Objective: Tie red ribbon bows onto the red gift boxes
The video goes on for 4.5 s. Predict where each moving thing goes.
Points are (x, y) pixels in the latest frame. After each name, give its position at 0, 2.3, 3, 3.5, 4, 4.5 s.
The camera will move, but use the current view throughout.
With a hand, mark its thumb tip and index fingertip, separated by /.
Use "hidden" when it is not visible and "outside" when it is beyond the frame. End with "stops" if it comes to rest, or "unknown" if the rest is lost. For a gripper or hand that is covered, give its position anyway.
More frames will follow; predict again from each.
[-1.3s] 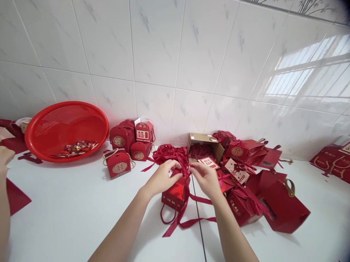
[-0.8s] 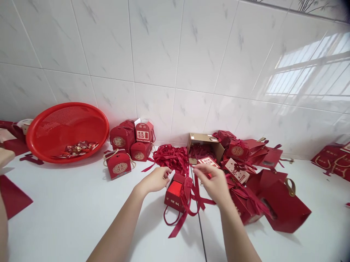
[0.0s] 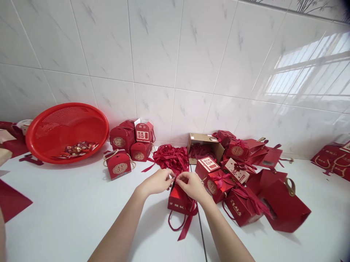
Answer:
red gift box with cord handle: (180, 196) (184, 244) stops
red satin ribbon: (189, 207) (180, 213) (194, 220) (191, 195) (191, 204) (190, 204)
left hand: (172, 182)/(176, 181) (146, 213)/(149, 208) (172, 179)/(167, 179) (188, 179)/(186, 193) (188, 194)/(188, 217) (163, 210)/(170, 212)

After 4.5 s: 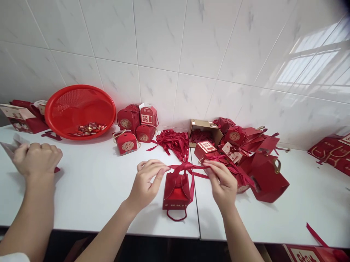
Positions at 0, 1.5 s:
red gift box with cord handle: (177, 191) (179, 198)
red satin ribbon: (184, 167) (177, 192)
left hand: (163, 170)/(168, 173) (168, 203)/(169, 209)
right hand: (210, 170)/(205, 167) (195, 185)/(195, 194)

